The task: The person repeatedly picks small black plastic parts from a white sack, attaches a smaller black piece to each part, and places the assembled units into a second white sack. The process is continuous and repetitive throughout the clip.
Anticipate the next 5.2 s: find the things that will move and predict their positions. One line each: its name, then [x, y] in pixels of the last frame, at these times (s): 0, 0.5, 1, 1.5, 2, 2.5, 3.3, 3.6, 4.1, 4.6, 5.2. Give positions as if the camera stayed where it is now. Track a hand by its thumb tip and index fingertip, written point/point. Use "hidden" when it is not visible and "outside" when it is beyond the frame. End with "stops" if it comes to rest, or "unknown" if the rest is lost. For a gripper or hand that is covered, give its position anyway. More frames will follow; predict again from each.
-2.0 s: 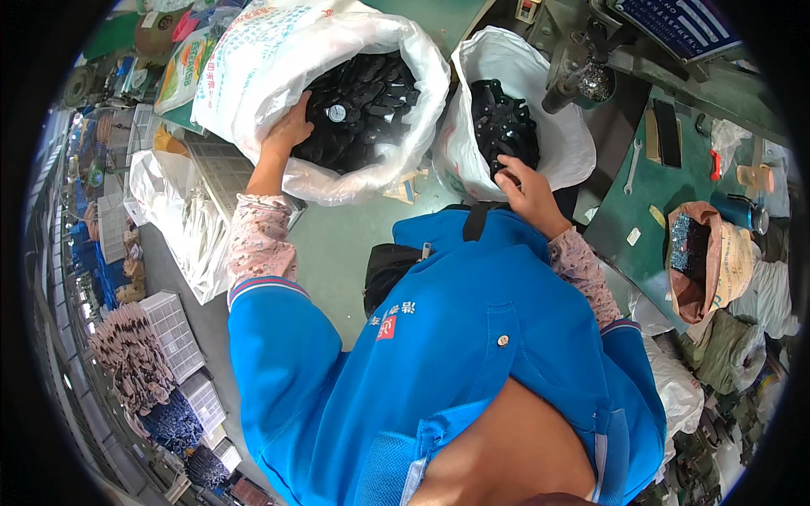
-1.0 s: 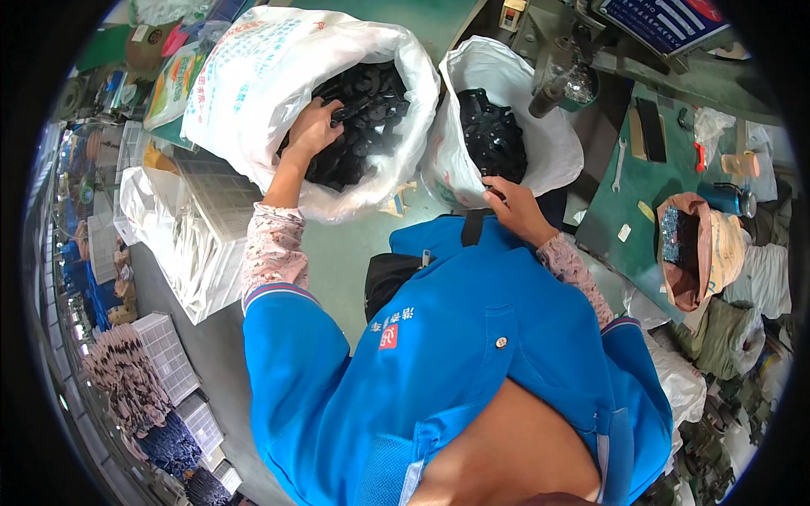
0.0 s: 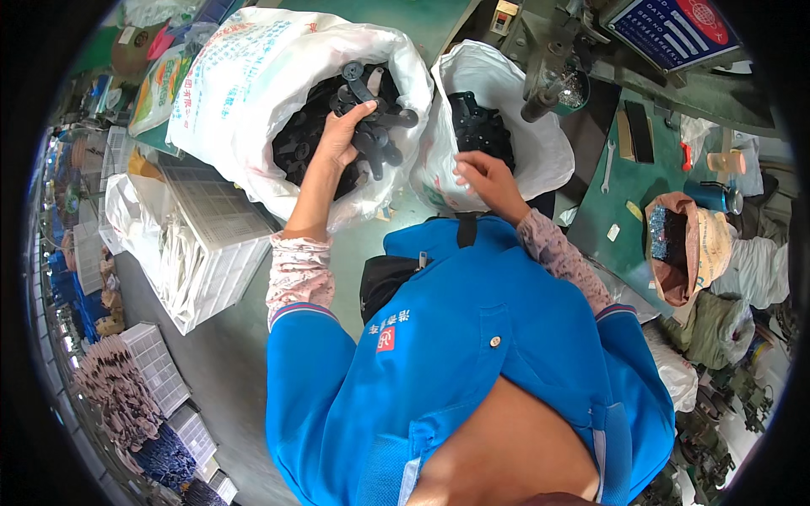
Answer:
bunch of black plastic parts: [372, 116] [400, 121] [390, 116] [438, 112] [467, 114] [479, 116] [495, 143] [486, 155] [483, 133] [475, 127] [481, 136]
black plastic lever part: [479, 173] [472, 155] [464, 136] [519, 123] [535, 67] [523, 61] hidden hidden hidden hidden hidden
black plastic lever part: hidden hidden hidden hidden hidden hidden [529, 128] [529, 138] [568, 93] [546, 80] [546, 80]
left hand: [373, 106]/[370, 105] [397, 107]/[401, 106] [378, 99]/[381, 99] [436, 91]/[439, 92] [465, 95]/[466, 98] [478, 97]/[478, 99] [502, 169]/[506, 156] [504, 168]/[507, 153] [484, 121]/[484, 113] [488, 121]/[487, 112] [469, 109]/[476, 104]
right hand: [462, 166]/[456, 160] [445, 113]/[447, 111] [468, 123]/[461, 111] [531, 130]/[529, 114] [564, 80]/[555, 86] [492, 164]/[486, 152] [535, 131]/[531, 107] [538, 131]/[530, 119] [570, 97]/[567, 82] [542, 115]/[537, 108] [556, 166]/[558, 158]

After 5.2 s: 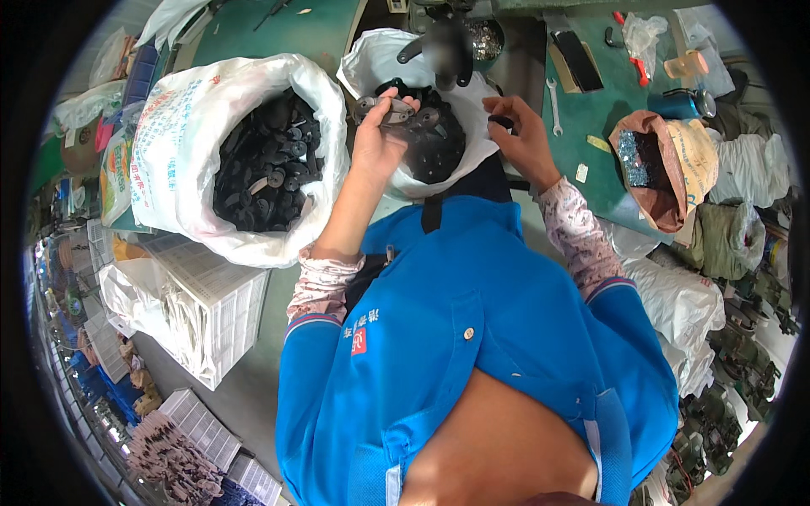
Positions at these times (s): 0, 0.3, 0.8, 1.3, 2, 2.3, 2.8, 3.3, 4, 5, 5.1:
bunch of black plastic parts: [408, 121] [418, 137] [410, 125] [427, 124] [437, 157] [424, 133] [408, 117] [432, 127] [425, 131] hidden hidden
black plastic lever part: [502, 123] [451, 129] [480, 51] [450, 41] hidden hidden hidden hidden hidden hidden hidden
black plastic lever part: hidden hidden hidden hidden [453, 122] [472, 50] [433, 41] [433, 41] hidden hidden hidden
black plastic lever part: hidden hidden hidden hidden hidden hidden hidden [485, 98] [459, 42] hidden hidden
black plastic lever part: hidden hidden hidden hidden hidden hidden hidden hidden hidden [465, 140] [460, 123]
left hand: [386, 101]/[394, 92] [403, 108]/[417, 100] [411, 116]/[420, 103] [437, 135]/[447, 116] [453, 154]/[465, 143] [425, 134]/[429, 101] [414, 113]/[396, 86] [441, 128]/[439, 99] [435, 120]/[431, 108] [341, 141]/[330, 107] [307, 158]/[293, 112]
right hand: [491, 126]/[491, 117] [459, 154]/[437, 134] [479, 54]/[467, 35] [460, 79]/[455, 75] [464, 119]/[450, 100] [487, 57]/[479, 36] [455, 98]/[454, 93] [478, 97]/[470, 85] [473, 40]/[463, 37] [460, 141]/[459, 137] [469, 140]/[468, 136]

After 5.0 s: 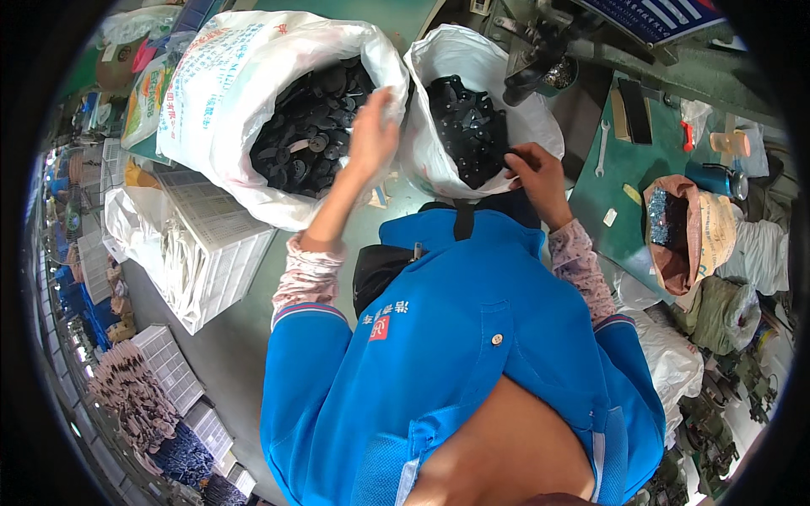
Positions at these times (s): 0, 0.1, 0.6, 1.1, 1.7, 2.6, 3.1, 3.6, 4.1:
second bunch of black plastic parts: hidden hidden hidden hidden hidden [308, 95] [327, 106] [318, 113] [327, 124]
black plastic lever part: [514, 157] [514, 139] [519, 146] [515, 165] [512, 173] [511, 171] [511, 171] [494, 170] [416, 154]
left hand: [392, 123]/[391, 87] [351, 131]/[351, 82] [344, 122]/[355, 78] [343, 118]/[355, 82] [346, 120]/[358, 97] [324, 97]/[315, 82] [290, 92]/[295, 83] [286, 107]/[286, 100] [289, 122]/[291, 118]
right hand: [510, 156]/[509, 152] [518, 158]/[517, 153] [522, 165]/[521, 161] [511, 166]/[511, 162] [505, 171]/[504, 167] [501, 172]/[500, 165] [501, 173]/[505, 166] [493, 161]/[487, 155] [411, 141]/[399, 134]

